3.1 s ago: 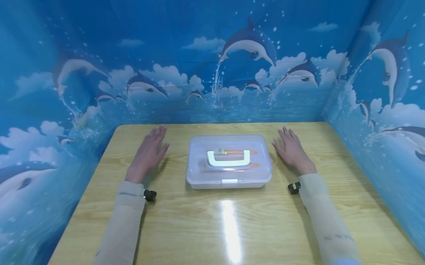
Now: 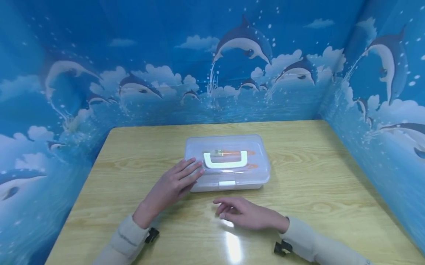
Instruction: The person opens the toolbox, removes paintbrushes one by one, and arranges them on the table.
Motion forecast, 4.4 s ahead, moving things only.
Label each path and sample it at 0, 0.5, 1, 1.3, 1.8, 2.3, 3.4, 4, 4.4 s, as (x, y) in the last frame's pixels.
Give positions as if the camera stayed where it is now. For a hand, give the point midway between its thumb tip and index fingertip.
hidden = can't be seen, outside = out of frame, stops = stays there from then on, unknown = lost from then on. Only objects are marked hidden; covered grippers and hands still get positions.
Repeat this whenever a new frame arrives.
right hand: (216, 209) (222, 198) (225, 193) (227, 188) stops

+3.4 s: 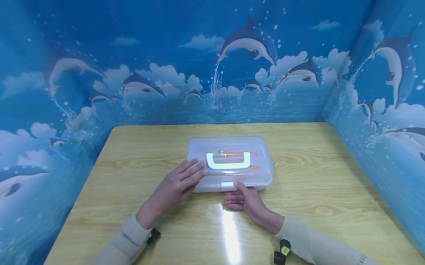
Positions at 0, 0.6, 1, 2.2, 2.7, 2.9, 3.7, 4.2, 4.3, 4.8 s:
right hand: (230, 189) (230, 190) (230, 189) (231, 195) (231, 196) (230, 200) (233, 203) (235, 200) (237, 199) (246, 191)

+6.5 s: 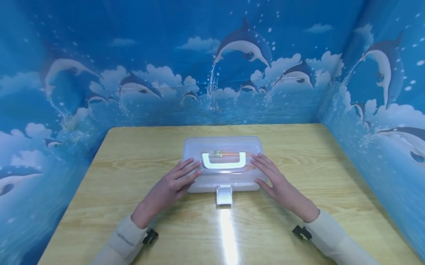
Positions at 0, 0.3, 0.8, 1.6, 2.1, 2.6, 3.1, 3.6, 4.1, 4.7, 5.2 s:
clear and white plastic toolbox: (224, 164) (224, 164) (224, 163) (224, 162) (225, 161) (224, 160) (223, 158) (223, 155) (222, 153) (223, 151) (223, 149)
left hand: (197, 178) (195, 177) (196, 171) (195, 161) (196, 160) (188, 174) (186, 189) (183, 198) stops
right hand: (254, 172) (254, 170) (252, 172) (258, 160) (259, 155) (258, 143) (256, 132) (255, 125) (254, 118) (252, 109) (252, 104)

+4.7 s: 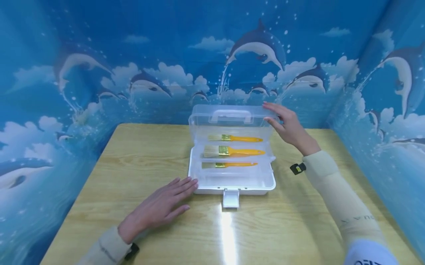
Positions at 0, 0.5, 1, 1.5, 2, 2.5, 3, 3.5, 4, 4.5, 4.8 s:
right hand: (264, 111) (263, 106) (262, 104) (261, 103) (258, 107) (256, 111) (256, 117) (255, 122) (256, 122) (260, 120) (268, 120)

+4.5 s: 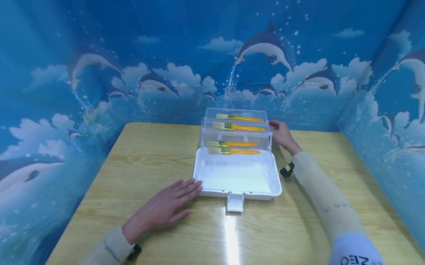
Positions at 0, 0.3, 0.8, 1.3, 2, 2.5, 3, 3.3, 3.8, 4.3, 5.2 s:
orange-handled paintbrush: (234, 152) (234, 152) (234, 152) (234, 152) (234, 152) (234, 152) (234, 152) (241, 153) stops
right hand: (268, 122) (275, 121) (276, 137) (260, 161) (249, 158) (245, 148) (240, 152) stops

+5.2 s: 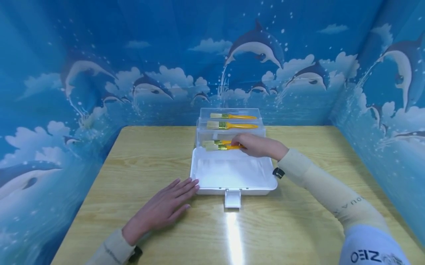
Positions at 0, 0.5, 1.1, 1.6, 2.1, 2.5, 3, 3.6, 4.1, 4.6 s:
orange-handled paintbrush: (231, 147) (230, 147) (233, 146) (235, 145) (239, 145) (244, 143) (251, 143) (256, 145) (264, 147) (266, 148)
right hand: (234, 149) (232, 149) (236, 148) (238, 148) (242, 148) (247, 147) (255, 146) (260, 149) (269, 153) (270, 153)

